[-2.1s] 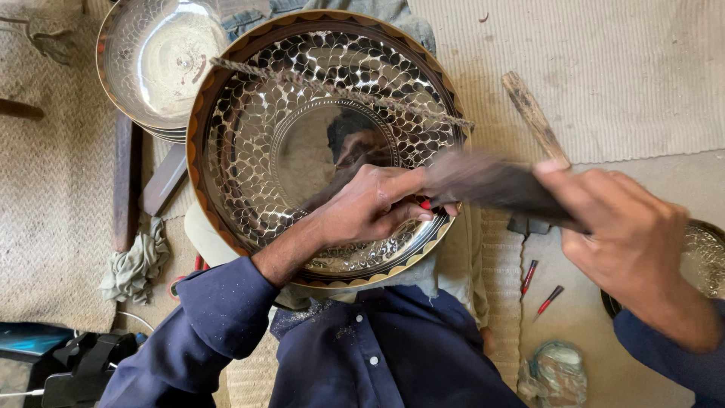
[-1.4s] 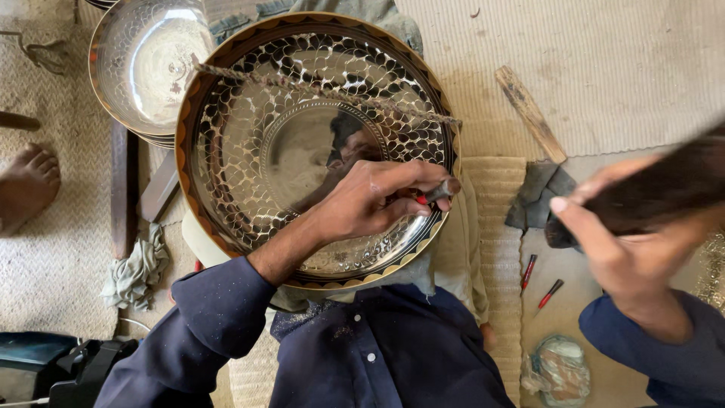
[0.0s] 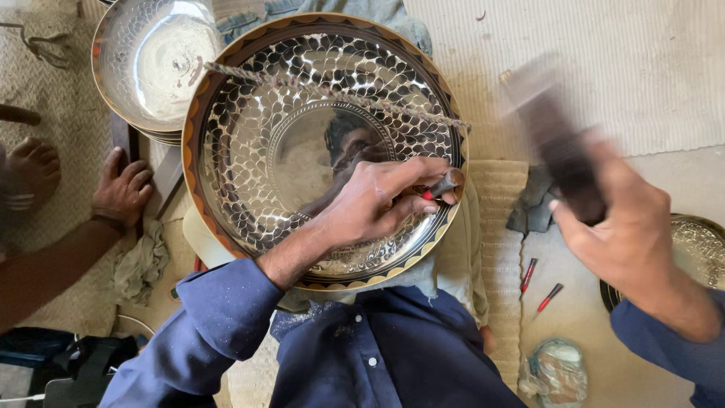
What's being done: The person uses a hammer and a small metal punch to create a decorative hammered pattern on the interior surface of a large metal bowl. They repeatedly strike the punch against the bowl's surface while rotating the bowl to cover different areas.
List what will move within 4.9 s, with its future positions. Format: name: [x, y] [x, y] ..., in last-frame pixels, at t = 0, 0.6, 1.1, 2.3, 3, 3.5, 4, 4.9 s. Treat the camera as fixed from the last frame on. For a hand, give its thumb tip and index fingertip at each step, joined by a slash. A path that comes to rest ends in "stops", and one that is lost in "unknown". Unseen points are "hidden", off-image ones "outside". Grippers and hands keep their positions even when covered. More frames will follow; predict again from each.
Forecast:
metal punch with red tape: [442, 187] [445, 188] [459, 189] [465, 221] [469, 223] [468, 225] [470, 214] [440, 177]
dark wooden hammer stick: [557, 147] [589, 137] [532, 240] [541, 248] [596, 247] [559, 247] [572, 241] [530, 246]
left hand: [434, 207]/[445, 168] [430, 204]/[447, 169] [440, 214]/[473, 171] [444, 232]/[493, 211] [445, 229]/[493, 213] [447, 230]/[495, 218] [446, 226]/[490, 206] [433, 204]/[450, 154]
right hand: [560, 202]/[596, 138] [557, 202]/[608, 125] [462, 248]/[495, 235] [551, 280]/[590, 251] [576, 273]/[621, 242] [584, 269]/[632, 236] [585, 271]/[621, 236] [463, 245]/[506, 226]

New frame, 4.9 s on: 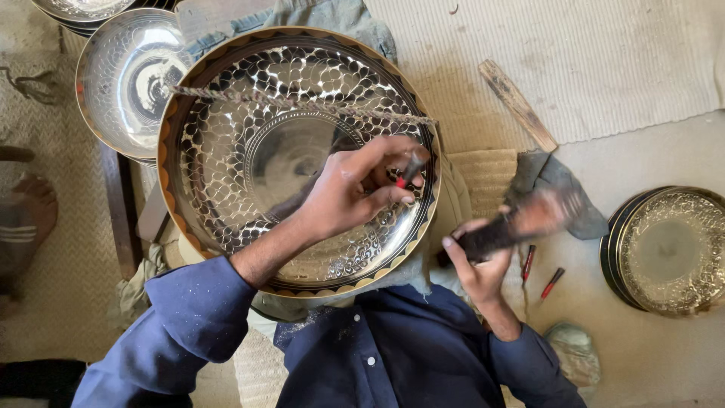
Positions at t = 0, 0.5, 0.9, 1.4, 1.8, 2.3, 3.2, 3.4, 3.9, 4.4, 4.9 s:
metal punch with red tape: [411, 170] [418, 186] [419, 186] [421, 187] [421, 187] [412, 189] [414, 184] [413, 209] [420, 226] [421, 217] [421, 219]
dark wooden hammer stick: [512, 229] [624, 243] [500, 180] [535, 146] [540, 142] [494, 181] [521, 185] [520, 232] [611, 306] [528, 239] [505, 220]
left hand: [408, 197]/[417, 146] [407, 200]/[430, 163] [398, 197]/[432, 161] [400, 199]/[430, 165] [401, 200]/[430, 168] [409, 205]/[433, 183] [405, 212]/[422, 164] [399, 222]/[429, 190] [400, 232]/[435, 219] [404, 231]/[437, 207] [405, 232]/[435, 206]
right hand: [448, 235]/[487, 211] [552, 227]/[686, 196] [528, 215]/[540, 161] [529, 216]/[536, 154] [533, 210]/[554, 149] [536, 204]/[548, 147] [496, 220]/[533, 175] [448, 235]/[469, 225] [508, 265]/[541, 268] [495, 260]/[544, 234] [509, 256]/[527, 215]

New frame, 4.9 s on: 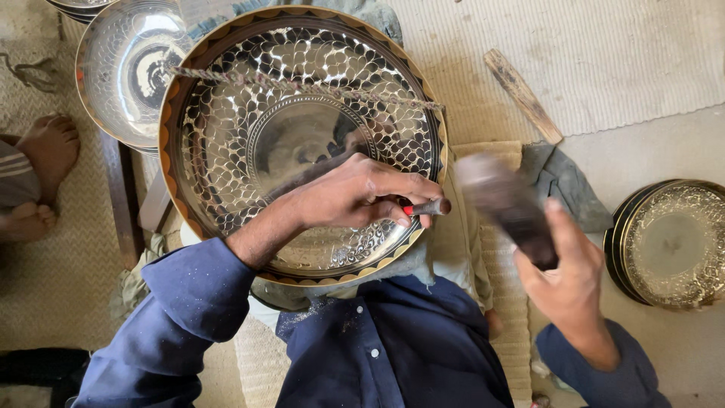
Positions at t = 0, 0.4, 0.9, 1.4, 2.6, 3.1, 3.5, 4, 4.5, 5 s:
metal punch with red tape: [427, 209] [427, 208] [429, 209] [424, 212] [419, 193] [418, 192] [418, 191] [421, 189] [415, 196] [421, 194]
dark wooden hammer stick: [512, 211] [508, 208] [563, 197] [502, 216] [607, 176] [497, 181] [498, 174] [548, 138] [502, 182] [543, 145]
left hand: [410, 222]/[441, 195] [406, 217]/[443, 194] [407, 216]/[439, 197] [409, 214]/[438, 205] [407, 212]/[428, 180] [407, 206]/[427, 179] [409, 208]/[425, 175] [404, 204]/[421, 176] [402, 206]/[426, 180] [401, 206]/[427, 174]
right hand: [515, 248]/[535, 206] [525, 241]/[555, 191] [527, 241]/[558, 193] [525, 236]/[556, 195] [527, 226]/[577, 191] [526, 214]/[548, 154] [536, 207]/[533, 148] [529, 209]/[531, 141] [537, 204]/[532, 147] [529, 201]/[549, 139]

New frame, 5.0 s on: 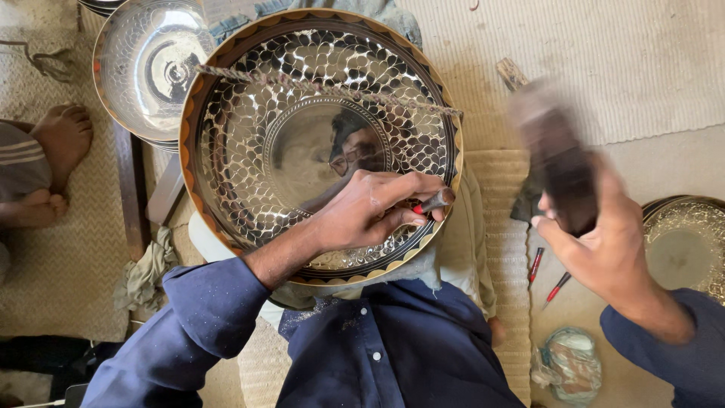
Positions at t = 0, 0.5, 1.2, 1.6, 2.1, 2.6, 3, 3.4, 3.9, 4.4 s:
metal punch with red tape: [434, 202] [417, 193] [422, 205] [417, 189] [415, 192] [417, 186] [417, 188] [412, 188] [289, 237] [331, 222]
dark wooden hammer stick: [560, 159] [526, 152] [511, 181] [536, 129] [500, 163] [519, 116] [510, 117] [475, 154] [548, 188] [504, 144]
left hand: [412, 213]/[441, 183] [420, 214]/[423, 174] [421, 220]/[427, 189] [419, 212]/[414, 171] [417, 210]/[410, 173] [413, 209]/[411, 170] [414, 210]/[413, 174] [413, 208]/[413, 176] [316, 249]/[282, 220] [349, 234]/[319, 202]
right hand: [542, 214]/[567, 154] [545, 190]/[577, 130] [541, 195]/[537, 133] [539, 187]/[548, 113] [548, 185]/[505, 129] [534, 184]/[526, 108] [540, 180]/[519, 116] [529, 181]/[504, 130] [467, 218]/[497, 199] [484, 231]/[517, 181]

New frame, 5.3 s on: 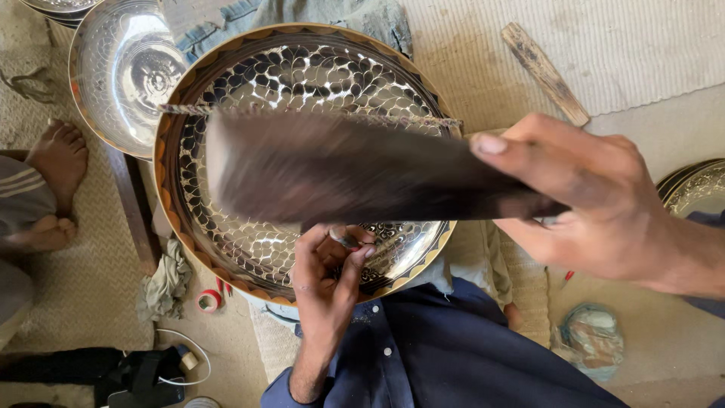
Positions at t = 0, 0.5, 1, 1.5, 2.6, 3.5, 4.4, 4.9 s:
dark wooden hammer stick: [379, 170] [412, 188] [449, 199] [413, 184] [427, 191] [452, 195] [413, 176] [466, 192]
left hand: [359, 248]/[334, 223] [361, 250]/[340, 225] [363, 247]/[342, 227] [362, 252]/[348, 228] [361, 249]/[343, 225] [356, 242]/[335, 226] [352, 246]/[339, 222] [354, 241]/[343, 217]
right hand: [490, 204]/[472, 141] [498, 196]/[422, 157] [508, 193]/[424, 164] [495, 195]/[424, 152] [519, 198]/[425, 165] [502, 193]/[424, 160] [501, 192]/[429, 147] [521, 191]/[433, 157]

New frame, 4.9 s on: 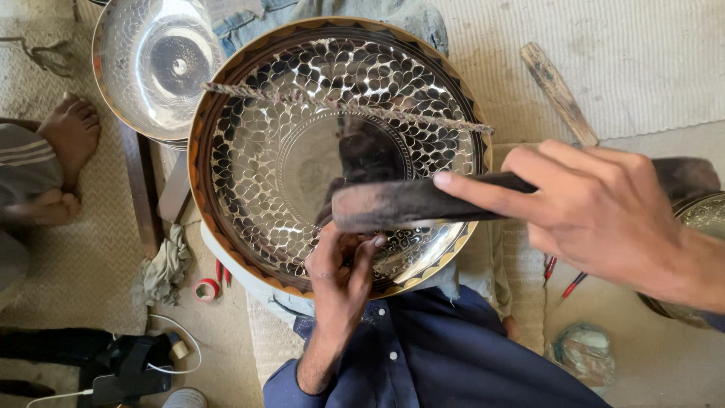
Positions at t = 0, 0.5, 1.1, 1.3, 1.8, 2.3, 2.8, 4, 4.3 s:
metal punch with red tape: [359, 227] [357, 228] [213, 298] hidden hidden hidden hidden hidden [211, 284]
dark wooden hammer stick: [487, 195] [454, 185] [521, 203] [502, 204] [510, 223] [510, 225] [514, 239] [504, 182] [509, 215]
left hand: [370, 236]/[362, 211] [366, 241]/[355, 218] [212, 289]/[209, 285] [275, 289]/[286, 287] [281, 282]/[291, 277] [284, 287]/[296, 284] [296, 295]/[305, 293] [294, 298]/[304, 301] [214, 262]/[225, 272]
right hand: [539, 199]/[461, 158] [532, 201]/[471, 152] [499, 211]/[527, 182] [499, 209]/[500, 196] [507, 210]/[508, 203] [505, 215]/[506, 209] [503, 213]/[512, 199] [500, 196]/[513, 179] [502, 202]/[526, 178]

